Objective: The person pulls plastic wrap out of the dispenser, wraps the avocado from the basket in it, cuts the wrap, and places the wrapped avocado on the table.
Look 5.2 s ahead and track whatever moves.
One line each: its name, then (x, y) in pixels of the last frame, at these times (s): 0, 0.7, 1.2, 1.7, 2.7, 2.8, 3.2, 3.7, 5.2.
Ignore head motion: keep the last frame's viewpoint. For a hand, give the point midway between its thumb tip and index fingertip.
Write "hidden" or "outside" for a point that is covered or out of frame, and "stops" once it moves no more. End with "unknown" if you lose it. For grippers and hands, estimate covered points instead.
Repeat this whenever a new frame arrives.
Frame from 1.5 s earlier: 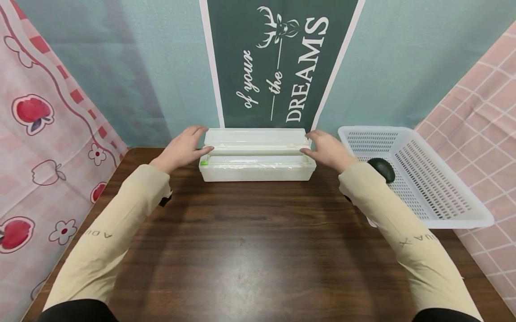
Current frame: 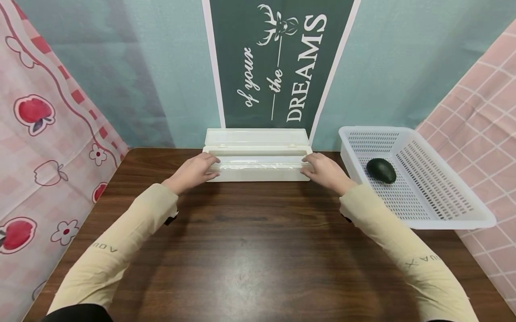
left hand: (222, 169) (221, 171) (220, 168) (221, 166) (221, 163) (220, 163) (220, 161) (219, 158) (216, 157)
right hand: (308, 166) (310, 170) (310, 169) (309, 166) (312, 160) (312, 159) (313, 158) (314, 157) (317, 155)

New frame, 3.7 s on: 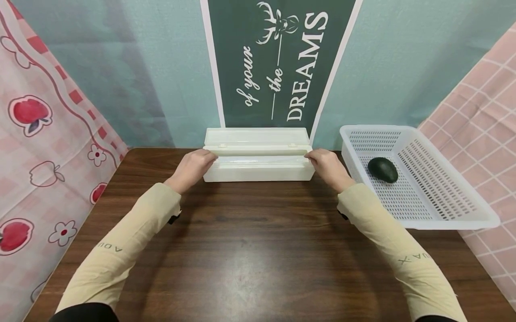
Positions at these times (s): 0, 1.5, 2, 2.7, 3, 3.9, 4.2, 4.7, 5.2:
clear plastic wrap sheet: (261, 159) (262, 159) (261, 159) (260, 154) (259, 153) (260, 151) stops
left hand: (219, 159) (216, 158) (215, 157) (213, 153) (213, 151) (212, 150) (211, 148) (209, 147) (207, 146)
right hand: (314, 157) (318, 156) (319, 155) (319, 151) (319, 149) (322, 148) (322, 147) (324, 146) (326, 144)

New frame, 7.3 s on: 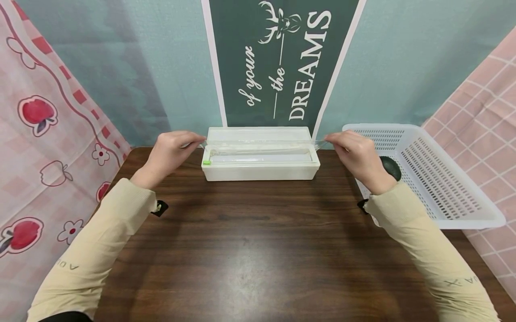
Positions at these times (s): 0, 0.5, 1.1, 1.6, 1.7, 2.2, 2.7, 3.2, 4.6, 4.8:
clear plastic wrap sheet: (264, 147) (263, 141) (263, 140) stops
left hand: (205, 141) (204, 135) (202, 132) (201, 131) (201, 131) (199, 128) (198, 126) (196, 124) (189, 121) (188, 121)
right hand: (337, 139) (337, 134) (338, 132) (340, 131) (341, 130) (343, 128) (346, 127) (348, 124) (358, 124) (360, 124)

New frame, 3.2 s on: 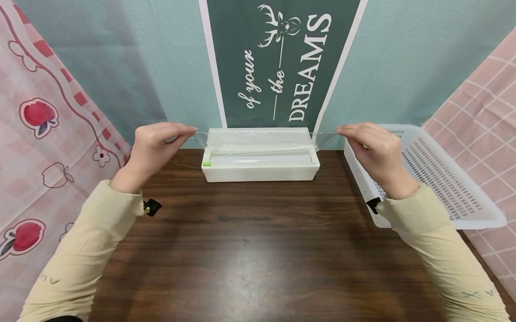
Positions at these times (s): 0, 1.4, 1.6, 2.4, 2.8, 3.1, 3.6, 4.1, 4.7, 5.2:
clear plastic wrap sheet: (264, 143) (265, 143) (264, 144) (264, 147) (264, 151) (266, 155) (266, 170) (264, 187) (263, 201) (262, 207)
left hand: (197, 132) (189, 130) (188, 130) (183, 133) (182, 141) (183, 149) (189, 167) (196, 183) (205, 210) (211, 226)
right hand: (350, 131) (359, 131) (361, 131) (365, 134) (367, 140) (371, 148) (367, 169) (352, 186) (339, 203) (328, 220)

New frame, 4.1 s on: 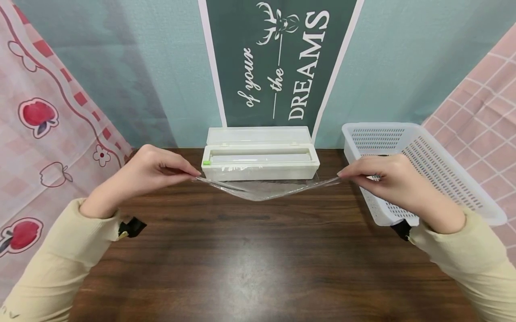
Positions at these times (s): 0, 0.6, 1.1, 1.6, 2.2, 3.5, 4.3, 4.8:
clear plastic wrap sheet: (265, 182) (264, 197) (263, 204) (263, 207) (263, 209) stops
left hand: (197, 180) (206, 207) (212, 223) (215, 234) (215, 245) (217, 256) (214, 256) (219, 251)
right hand: (354, 179) (341, 198) (330, 216) (325, 227) (322, 239) (325, 251) (325, 241) (331, 219)

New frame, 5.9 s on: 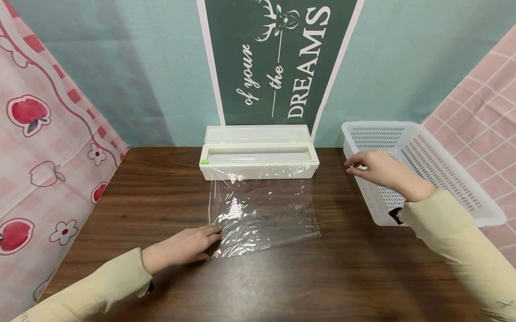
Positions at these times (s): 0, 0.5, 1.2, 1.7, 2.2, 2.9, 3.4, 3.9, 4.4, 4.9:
dark green avocado: (385, 168) (385, 168) (385, 168) (385, 168) (385, 168) (384, 170) (383, 170) (383, 169) (385, 167) (389, 158)
right hand: (354, 169) (370, 149) (383, 148) (391, 153) (393, 156) (390, 160) (388, 164) (389, 166) (390, 164) (395, 154)

